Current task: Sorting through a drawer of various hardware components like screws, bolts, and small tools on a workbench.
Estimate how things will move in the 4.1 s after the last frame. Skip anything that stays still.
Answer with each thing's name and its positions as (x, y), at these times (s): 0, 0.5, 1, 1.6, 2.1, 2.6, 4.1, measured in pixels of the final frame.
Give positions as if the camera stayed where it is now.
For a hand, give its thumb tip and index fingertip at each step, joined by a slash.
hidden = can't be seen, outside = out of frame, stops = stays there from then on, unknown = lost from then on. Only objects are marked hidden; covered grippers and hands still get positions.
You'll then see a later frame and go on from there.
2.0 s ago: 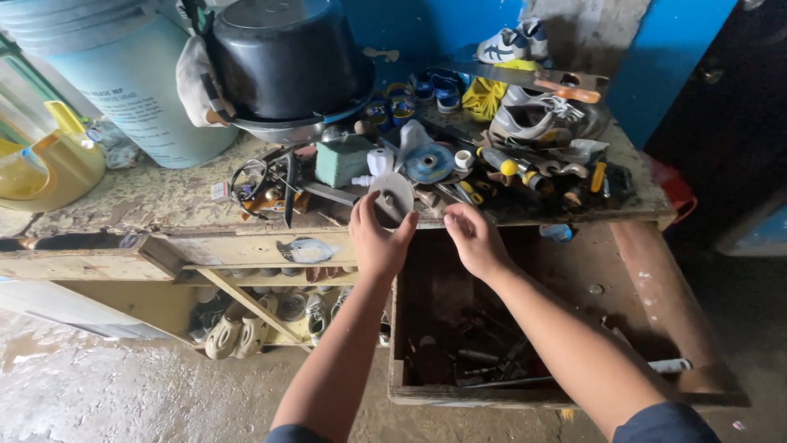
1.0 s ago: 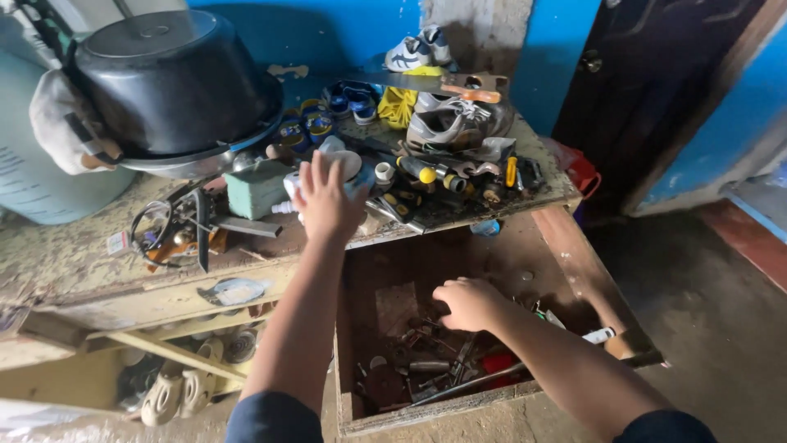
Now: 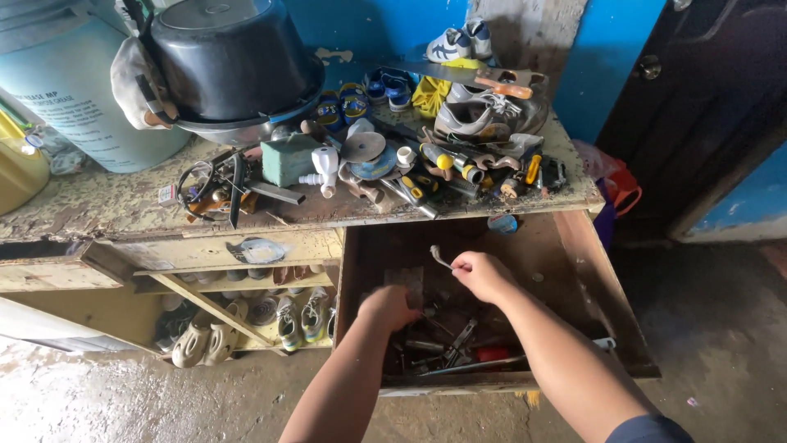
small curved metal piece: (439, 257) (447, 246) (448, 245) (450, 247) (451, 246) (451, 245) (409, 234)
left hand: (418, 312)/(408, 303) (423, 296)/(417, 292) (428, 314)/(432, 299) (426, 330)/(428, 322) (444, 334)/(440, 324) (447, 333)/(443, 328) (419, 247)/(424, 246)
right hand: (455, 272)/(452, 268) (460, 263)/(457, 258) (461, 263)/(458, 258) (462, 265)/(460, 260) (464, 265)/(461, 260) (464, 264)/(461, 260) (426, 250)/(420, 244)

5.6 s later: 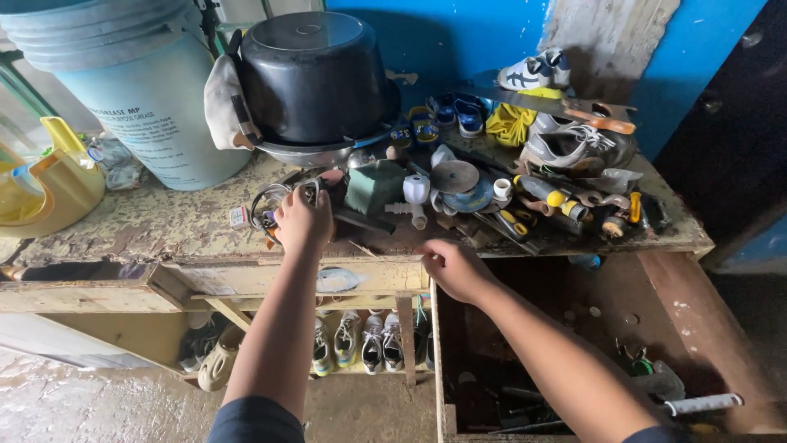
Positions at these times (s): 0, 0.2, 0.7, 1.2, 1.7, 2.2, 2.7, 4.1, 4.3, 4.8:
left hand: (323, 191)/(305, 188) (370, 208)/(352, 189) (530, 322)/(518, 321) (511, 316)/(511, 303) (507, 308)/(503, 301) (504, 297)/(501, 292) (553, 323)/(539, 284) (530, 316)/(515, 295) (527, 312)/(512, 291) (517, 312)/(503, 293)
right hand: (420, 258)/(416, 258) (452, 267)/(443, 266) (529, 314)/(520, 311) (494, 375)/(499, 363) (482, 378)/(474, 366) (495, 374)/(493, 357) (530, 300)/(533, 291) (612, 215)/(618, 197) (581, 248)/(578, 240) (529, 374)/(522, 352)

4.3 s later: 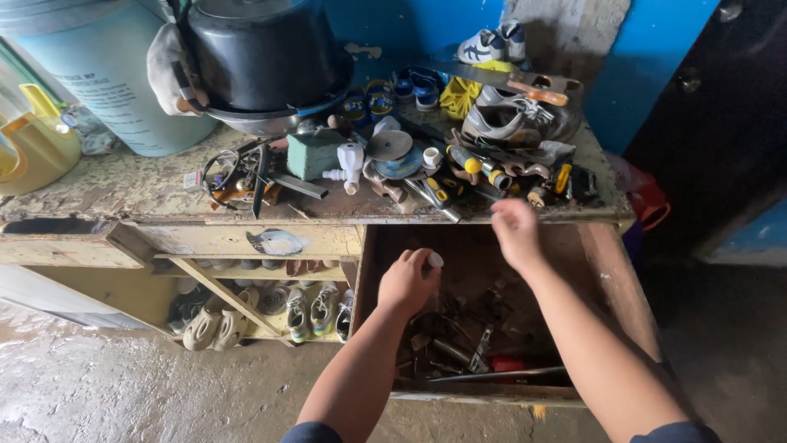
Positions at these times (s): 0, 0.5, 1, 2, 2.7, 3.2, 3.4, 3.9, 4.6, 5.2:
small round metal component with tabs: hidden hidden (464, 248) (468, 242) (459, 254) (452, 263) (448, 266) (440, 265) (448, 258) (451, 258)
left hand: (439, 272)/(430, 253) (431, 273)/(423, 255) (430, 268)/(422, 252) (439, 281)/(425, 254) (414, 281)/(413, 262) (445, 255)/(454, 253) (450, 261)/(450, 256) (459, 274)/(441, 255) (444, 263)/(439, 257) (439, 264)/(437, 256)
right hand: (494, 213)/(492, 206) (443, 332)/(442, 313) (473, 252)/(474, 242) (482, 241)/(479, 255) (463, 324)/(465, 302) (451, 278)/(453, 251) (449, 284)/(446, 256) (454, 282)/(442, 256) (456, 274)/(451, 246) (457, 272)/(455, 244)

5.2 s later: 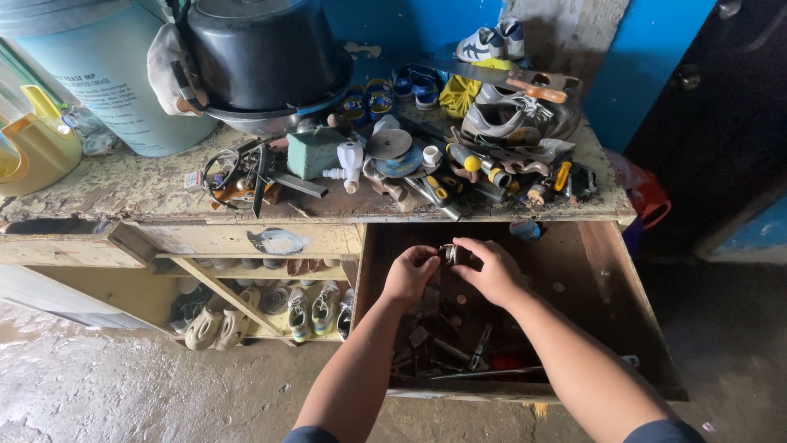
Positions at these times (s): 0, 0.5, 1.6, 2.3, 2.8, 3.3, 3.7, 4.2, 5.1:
left hand: (439, 261)/(436, 254) (455, 274)/(448, 255) (435, 256)/(437, 256) (444, 258)/(444, 254) (439, 258)/(438, 256) (435, 252)/(432, 258) (456, 275)/(447, 265) (441, 260)/(442, 258) (432, 265)/(427, 260)
right hand: (456, 269)/(454, 242) (457, 253)/(454, 243) (447, 269)/(445, 255) (447, 267)/(445, 252) (444, 269)/(444, 255) (456, 252)/(451, 264) (466, 247)/(465, 267) (461, 252)/(460, 273) (459, 263)/(456, 243)

